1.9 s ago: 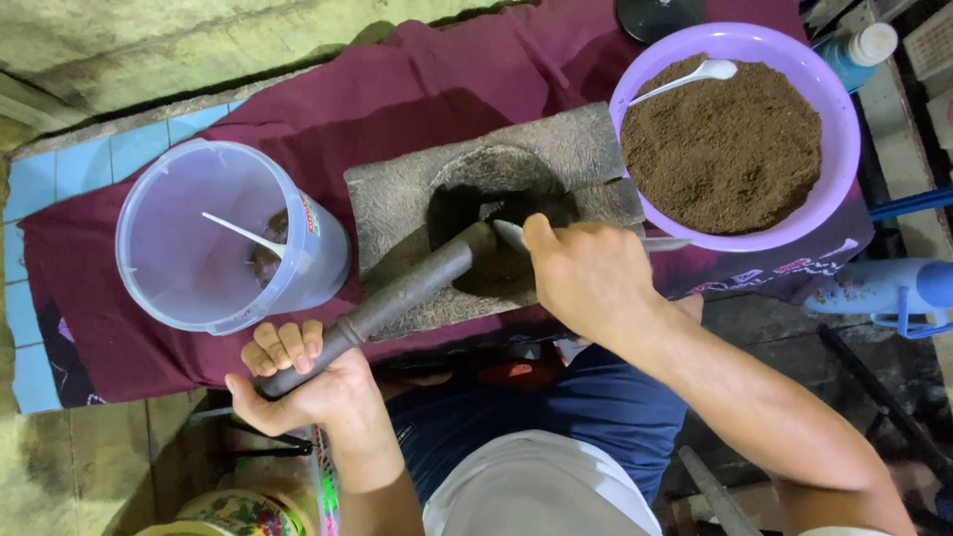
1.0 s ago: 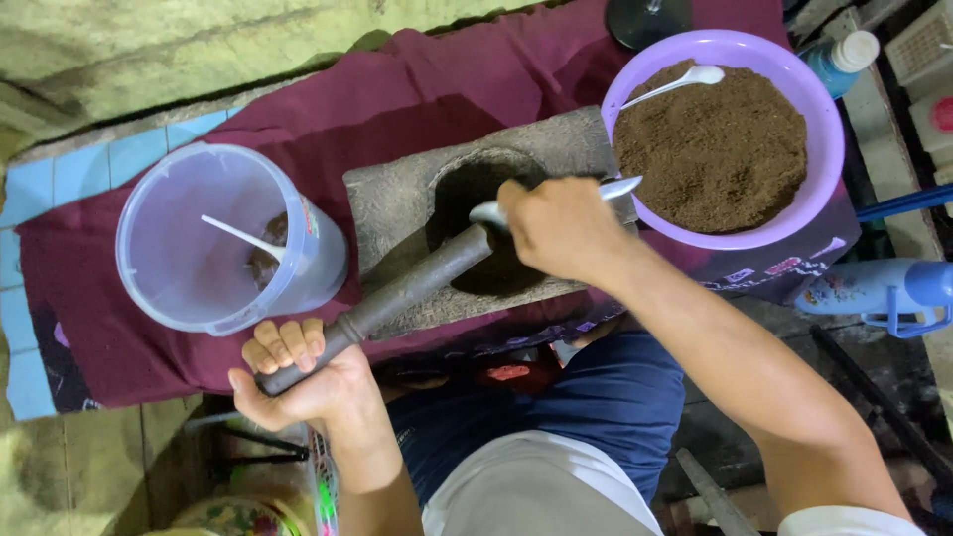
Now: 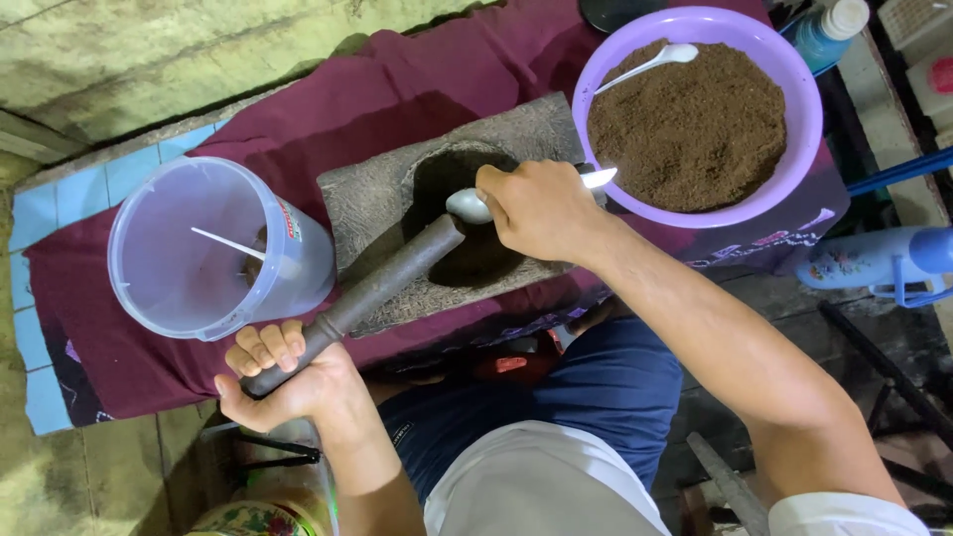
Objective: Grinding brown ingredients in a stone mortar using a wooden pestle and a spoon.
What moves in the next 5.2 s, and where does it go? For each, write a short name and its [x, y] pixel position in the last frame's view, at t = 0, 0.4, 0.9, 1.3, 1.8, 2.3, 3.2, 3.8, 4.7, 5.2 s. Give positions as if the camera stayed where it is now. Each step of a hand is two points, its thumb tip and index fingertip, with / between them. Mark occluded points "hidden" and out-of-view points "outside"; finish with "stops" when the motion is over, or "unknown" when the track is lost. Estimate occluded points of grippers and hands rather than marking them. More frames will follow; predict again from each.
dark grey pestle: [357, 304] [357, 303] [357, 306] [352, 308] [355, 304] [322, 302] [324, 273] [321, 277] [329, 266] [327, 269]
metal spoon: [532, 192] [527, 184] [535, 195] [530, 198] [533, 189] [520, 175] [500, 186] [520, 224] [507, 216] [501, 212]
left hand: [223, 381]/[256, 380] [221, 384]/[254, 380] [221, 384]/[256, 378] [220, 381]/[254, 378] [217, 371]/[252, 372] [168, 379]/[231, 374] [182, 335]/[235, 332] [177, 335]/[231, 332] [167, 331]/[229, 331] [167, 331]/[228, 331]
right hand: [496, 194]/[499, 208] [488, 207]/[493, 219] [492, 209]/[506, 219] [492, 204]/[506, 218] [495, 197]/[507, 210] [527, 184]/[518, 183] [506, 184]/[511, 196] [526, 211]/[539, 227] [496, 243]/[484, 246] [518, 209]/[520, 211]

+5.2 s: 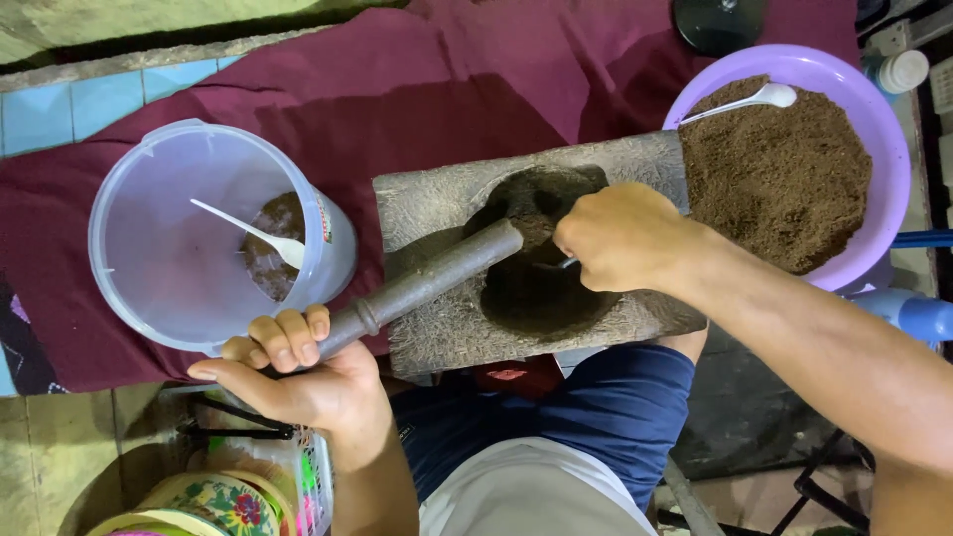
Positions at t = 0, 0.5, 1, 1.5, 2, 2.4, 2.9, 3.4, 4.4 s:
dark grey pestle: [387, 305] [386, 307] [391, 337] [494, 347] [514, 335] [498, 375] [501, 360] [501, 331] [539, 365]
metal spoon: [584, 256] [572, 282] [678, 223] [581, 83] [566, 88] [567, 89] [567, 94] stops
left hand: [194, 379]/[266, 376] [191, 382]/[265, 380] [208, 409]/[286, 392] [499, 312]/[517, 321] [534, 295]/[528, 340] [470, 404]/[454, 426] [477, 346]/[479, 373] [491, 300]/[493, 342] [561, 356]/[522, 386]
right hand: [605, 258]/[608, 261] [590, 281]/[581, 291] [700, 233]/[662, 237] [593, 105]/[587, 110] [584, 111]/[580, 117] [582, 115]/[580, 121] stops

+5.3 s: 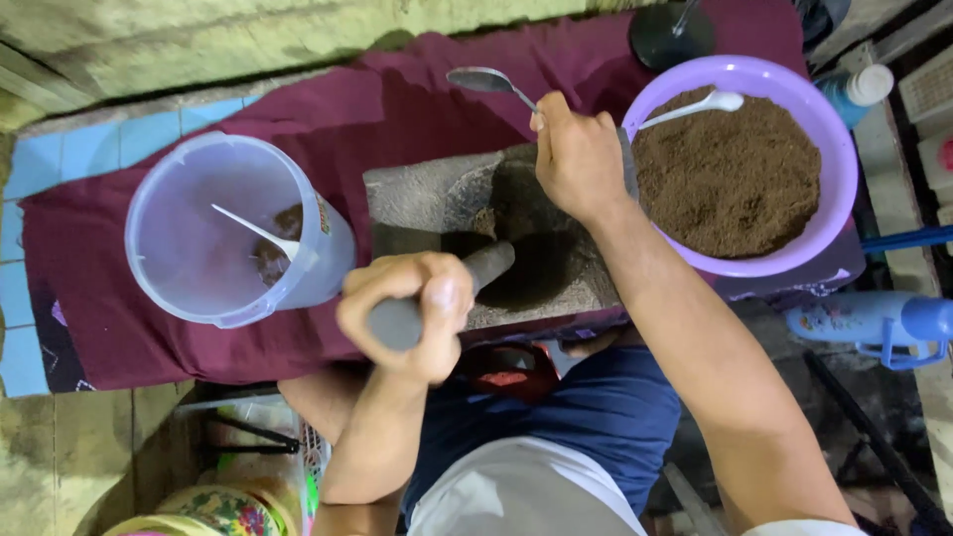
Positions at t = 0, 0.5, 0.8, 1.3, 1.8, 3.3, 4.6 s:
dark grey pestle: [451, 286] [454, 287] [468, 263] [463, 269] [468, 285] [469, 280] [455, 285]
left hand: [457, 271]/[432, 325] [462, 263]/[438, 311] [478, 259]/[454, 304] [446, 281]/[445, 313] [458, 299]/[436, 335] [497, 258]/[457, 307] [472, 263]/[446, 316]

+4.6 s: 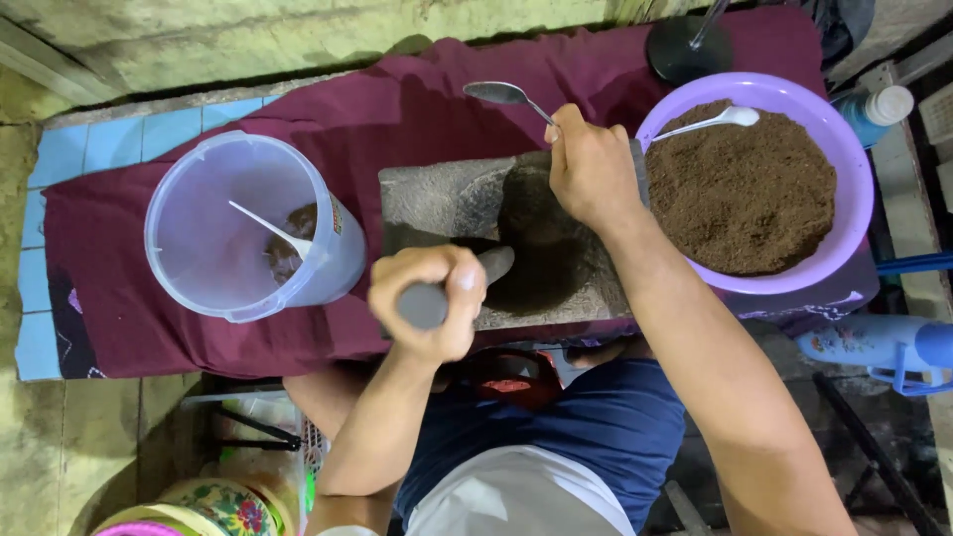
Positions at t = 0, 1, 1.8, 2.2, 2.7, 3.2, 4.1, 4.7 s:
dark grey pestle: [460, 281] [495, 296] [446, 285] [483, 286] [486, 273] [489, 297] [458, 275] [472, 285]
left hand: [478, 260]/[450, 312] [532, 283]/[491, 321] [442, 275]/[431, 329] [507, 265]/[478, 315] [509, 245]/[480, 301] [495, 296]/[474, 335] [458, 239]/[453, 300] [483, 257]/[460, 319]

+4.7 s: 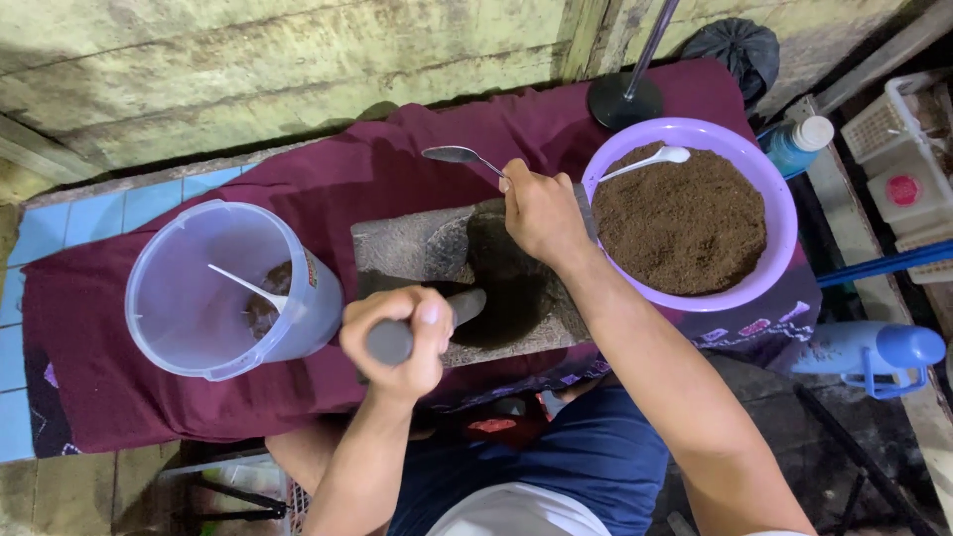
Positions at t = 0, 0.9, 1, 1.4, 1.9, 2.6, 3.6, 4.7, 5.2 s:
dark grey pestle: [430, 320] [446, 300] [443, 308] [405, 323] [415, 326] [413, 346] [412, 328] [422, 306] [443, 313]
left hand: [438, 294]/[423, 353] [443, 286]/[427, 330] [443, 277]/[438, 331] [390, 315]/[389, 374] [419, 305]/[411, 362] [438, 359]/[404, 405] [434, 295]/[403, 352] [436, 285]/[404, 327] [468, 299]/[441, 343]

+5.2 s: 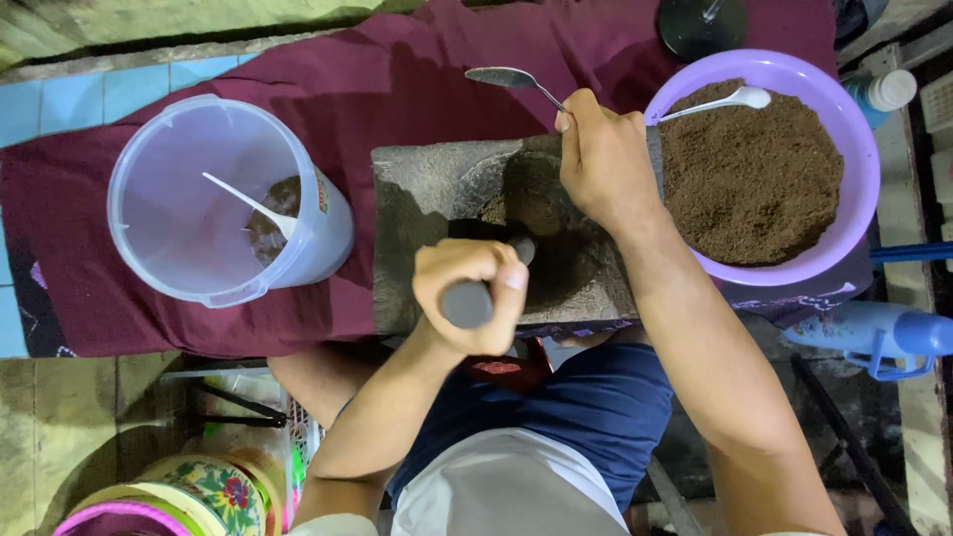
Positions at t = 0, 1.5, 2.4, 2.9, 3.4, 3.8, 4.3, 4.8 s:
dark grey pestle: [491, 278] [448, 288] [471, 264] [457, 277] [442, 244] [428, 249] [458, 265] [513, 278]
left hand: [525, 266]/[485, 312] [471, 260]/[431, 335] [504, 216]/[469, 277] [488, 244]/[447, 299] [482, 231]/[438, 286] [447, 245]/[415, 302] [473, 252]/[438, 319] [519, 246]/[492, 317]

